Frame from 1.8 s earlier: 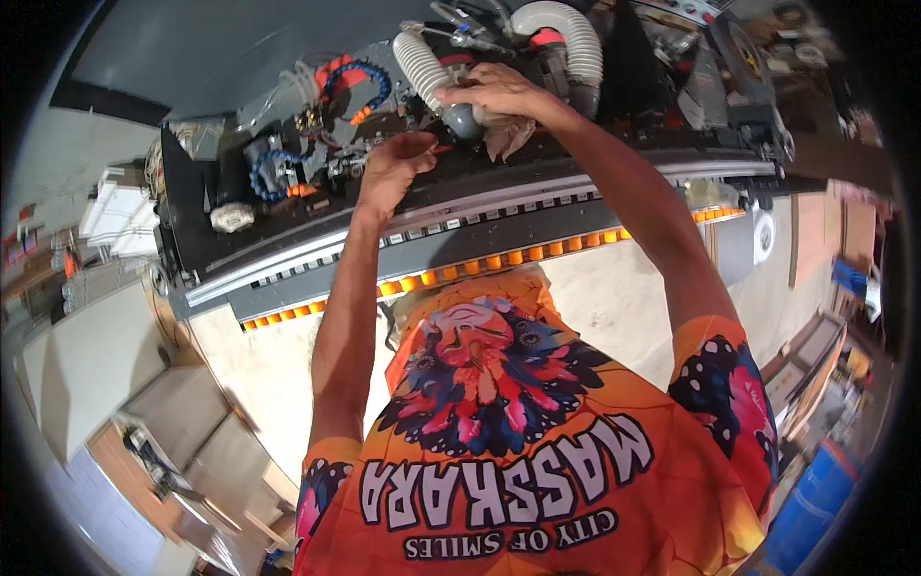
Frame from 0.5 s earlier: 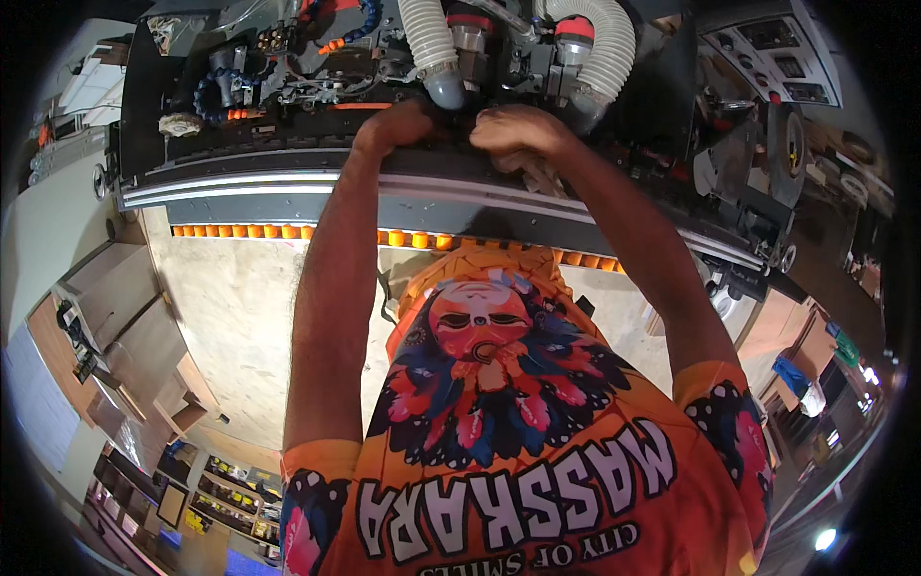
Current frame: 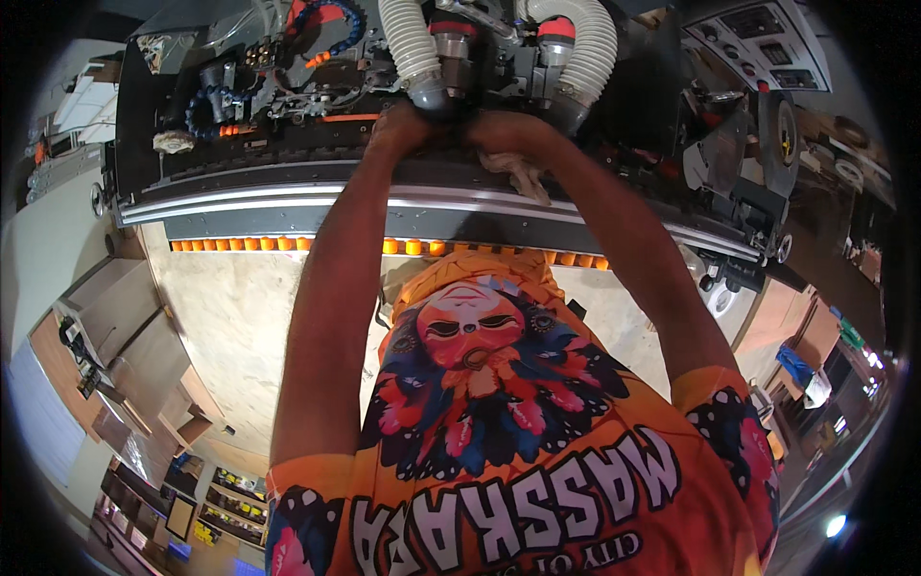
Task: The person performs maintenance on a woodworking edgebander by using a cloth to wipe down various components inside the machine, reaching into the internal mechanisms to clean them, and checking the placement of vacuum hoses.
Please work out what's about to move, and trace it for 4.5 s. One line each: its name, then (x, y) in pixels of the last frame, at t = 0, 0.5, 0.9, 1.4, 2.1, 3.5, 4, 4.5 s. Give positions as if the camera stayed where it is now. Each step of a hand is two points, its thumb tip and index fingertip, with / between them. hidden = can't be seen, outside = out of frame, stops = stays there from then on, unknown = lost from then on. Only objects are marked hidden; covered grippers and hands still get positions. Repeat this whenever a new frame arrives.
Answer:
left hand: (446, 127)/(427, 113) (425, 135)/(407, 118) (423, 138)/(395, 122) (432, 132)/(405, 122) (424, 137)/(405, 121) (427, 137)/(396, 121) (414, 138)/(413, 130) (425, 138)/(428, 131)
right hand: (478, 146)/(470, 144) (465, 162)/(454, 154) (462, 155)/(458, 152) (467, 155)/(460, 152) (464, 157)/(457, 148) (467, 154)/(458, 151) (471, 145)/(474, 144) (497, 142)/(503, 143)

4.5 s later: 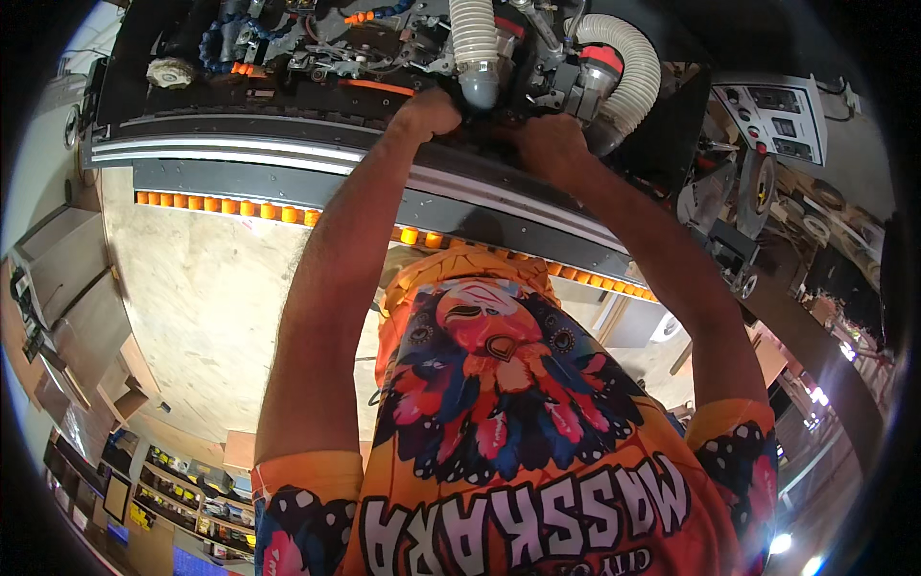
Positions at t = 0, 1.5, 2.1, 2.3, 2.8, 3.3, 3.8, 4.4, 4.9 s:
right hand: (523, 148)/(527, 150) (525, 144)/(493, 129) (519, 144)/(513, 140) (519, 147)/(484, 128) (519, 140)/(478, 125) (525, 144)/(489, 125) (517, 141)/(480, 125) (518, 143)/(491, 129) (517, 143)/(502, 136)

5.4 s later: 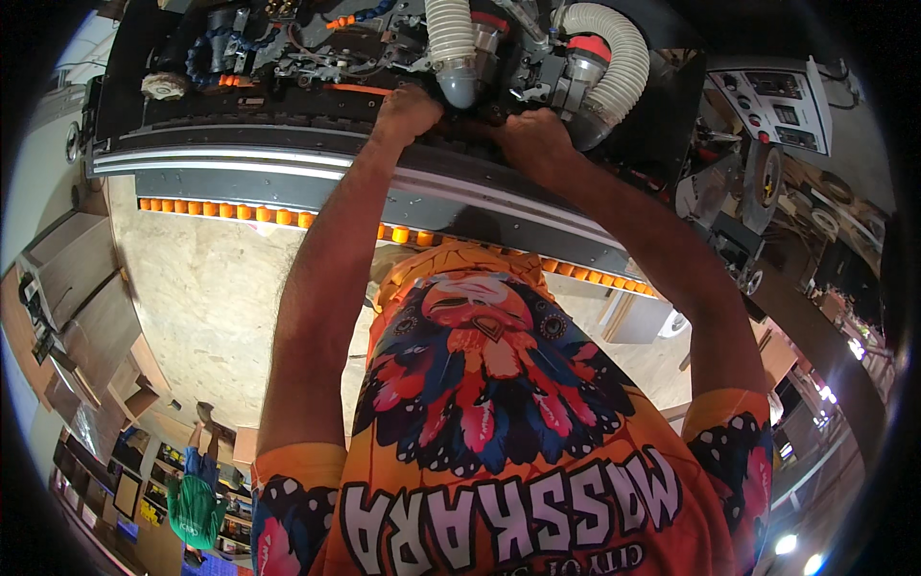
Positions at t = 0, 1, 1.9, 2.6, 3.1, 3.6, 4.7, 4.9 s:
crumpled beige cloth rag: hidden (533, 139) (582, 184) (585, 185) (581, 180) (528, 189) (514, 235) (514, 235)
left hand: (430, 117)/(424, 115) (466, 119)/(416, 89) (413, 118)/(401, 101) (425, 119)/(425, 102) (395, 110)/(394, 111) (273, 233)/(277, 223) (434, 122)/(431, 120) (439, 125)/(439, 113)
right hand: (506, 143)/(507, 144) (539, 167)/(527, 146) (537, 188)/(540, 156) (544, 183)/(544, 156) (541, 183)/(542, 154) (539, 206)/(527, 177) (516, 193)/(514, 173) (522, 175)/(521, 160)

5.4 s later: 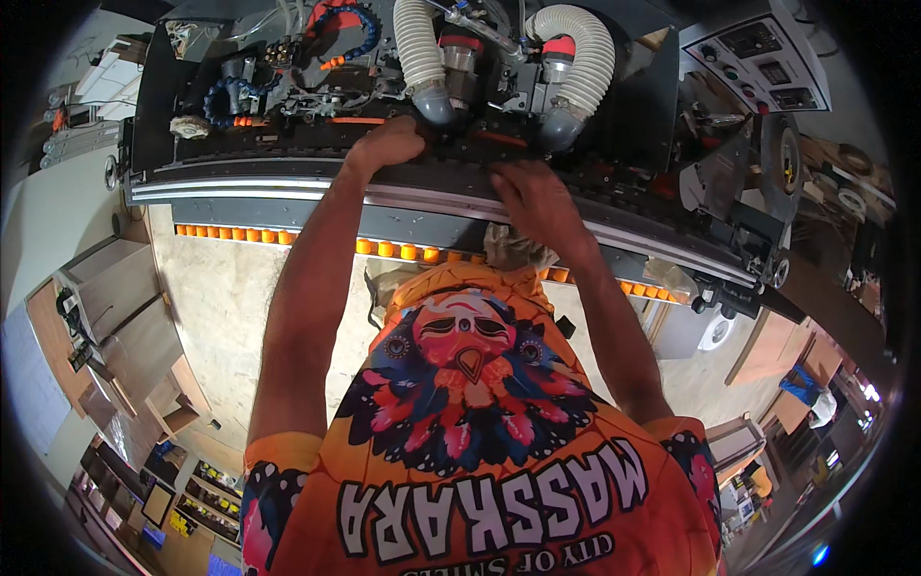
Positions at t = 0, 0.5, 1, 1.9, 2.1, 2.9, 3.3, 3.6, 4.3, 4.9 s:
left hand: (416, 144)/(412, 140) (416, 147)/(432, 144) (423, 155)/(430, 152) (364, 158)/(364, 145) (339, 164)/(336, 149) (335, 189)/(318, 174) (340, 189)/(325, 174) (317, 210)/(320, 212) (524, 124)/(516, 124) (534, 124)/(524, 134)
right hand: (499, 181)/(498, 172) (570, 232)/(573, 237) (601, 254)/(601, 262) (696, 115)/(697, 100) (703, 90)/(721, 84) (546, 107)/(623, 75) (546, 111)/(615, 71) (593, 158)/(615, 148) (590, 258)/(593, 252) (530, 258)/(545, 234)

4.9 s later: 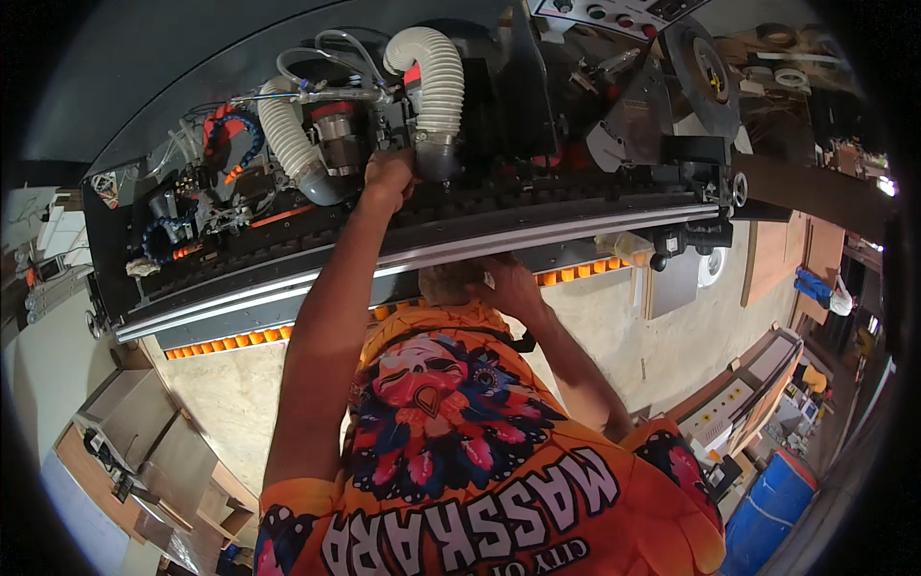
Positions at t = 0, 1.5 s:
crumpled beige cloth rag: (450, 282) (549, 252)
left hand: (422, 157)/(415, 171) (420, 290)/(410, 259)
right hand: (473, 281)/(479, 252) (560, 266)/(573, 249)

